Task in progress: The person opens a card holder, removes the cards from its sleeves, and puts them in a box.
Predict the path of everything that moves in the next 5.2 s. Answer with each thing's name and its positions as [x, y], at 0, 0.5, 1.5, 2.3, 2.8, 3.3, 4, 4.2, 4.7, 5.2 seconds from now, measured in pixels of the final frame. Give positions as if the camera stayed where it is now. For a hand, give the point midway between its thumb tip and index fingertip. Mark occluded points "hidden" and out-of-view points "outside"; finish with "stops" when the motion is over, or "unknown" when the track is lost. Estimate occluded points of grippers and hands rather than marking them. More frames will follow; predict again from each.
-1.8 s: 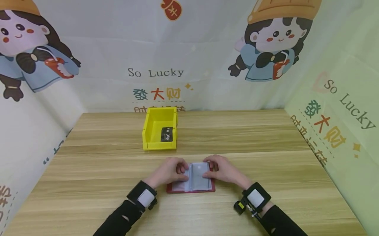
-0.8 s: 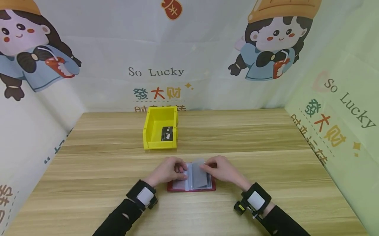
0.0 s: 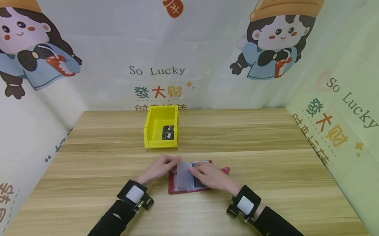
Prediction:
plain black chip card: [199, 179] [199, 179] [199, 179] [201, 176] [200, 175] [200, 175] [193, 175] [190, 175] [186, 175] [177, 168]
left hand: [177, 162] [174, 162] [187, 164] [188, 165] [187, 167] [187, 167] [183, 166] [181, 165] [178, 166] [171, 161]
right hand: [189, 170] [190, 167] [198, 165] stops

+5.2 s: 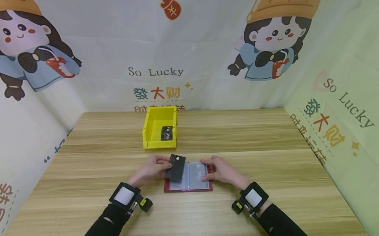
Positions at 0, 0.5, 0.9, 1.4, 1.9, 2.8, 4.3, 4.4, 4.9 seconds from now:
plain black chip card: [175, 168] [168, 152] [166, 142] [163, 131] [164, 131] [167, 133] stops
left hand: [170, 161] [162, 147] [158, 137] [156, 128] [157, 127] [165, 137] [184, 170] stops

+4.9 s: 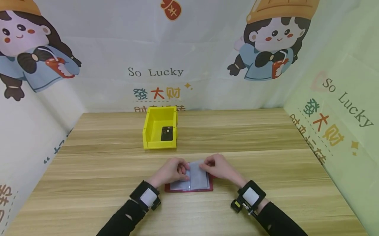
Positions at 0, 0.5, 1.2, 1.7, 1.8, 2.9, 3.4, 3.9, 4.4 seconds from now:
left hand: [185, 170] [186, 165] [177, 164] [173, 166] [173, 166] [186, 164] stops
right hand: [196, 165] [192, 171] [183, 173] [184, 170] [188, 168] [198, 165] stops

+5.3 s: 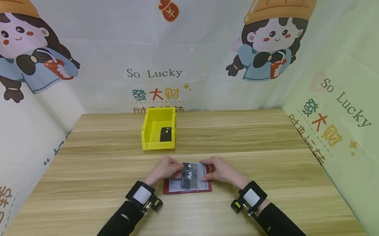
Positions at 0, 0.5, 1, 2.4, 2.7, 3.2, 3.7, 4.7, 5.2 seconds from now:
black VIP card: [189, 176] [185, 175] [178, 172] [164, 135] [163, 131] [164, 131] [165, 132] stops
left hand: [179, 165] [176, 165] [171, 163] [155, 131] [154, 127] [157, 128] [158, 130] [165, 137] [165, 138]

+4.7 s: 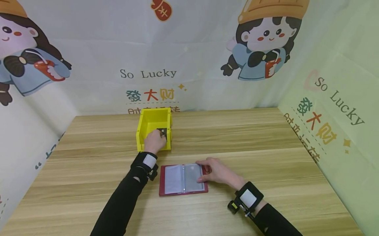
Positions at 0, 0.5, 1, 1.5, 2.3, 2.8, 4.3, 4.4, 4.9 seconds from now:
red card holder with clear sleeves: [184, 180] [183, 180] [183, 179] [183, 179] [184, 179] [185, 179] [191, 177] stops
left hand: [161, 138] [160, 139] [162, 136] [180, 168] [180, 168] [181, 169] [182, 164] [180, 163] [174, 158]
right hand: [192, 167] [192, 167] [192, 168] [192, 167] [190, 167] [190, 167] [192, 166] [190, 166] [176, 170]

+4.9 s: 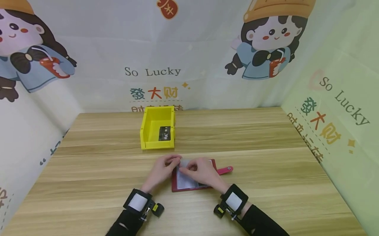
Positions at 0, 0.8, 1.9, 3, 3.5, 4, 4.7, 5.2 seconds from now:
plain black chip card: [205, 176] [205, 176] [203, 173] [202, 172] [202, 173] [200, 173] [198, 173] [193, 173]
left hand: [177, 156] [174, 159] [189, 162] [189, 163] [189, 163] [187, 162] [188, 164] [183, 164]
right hand: [179, 168] [198, 162] stops

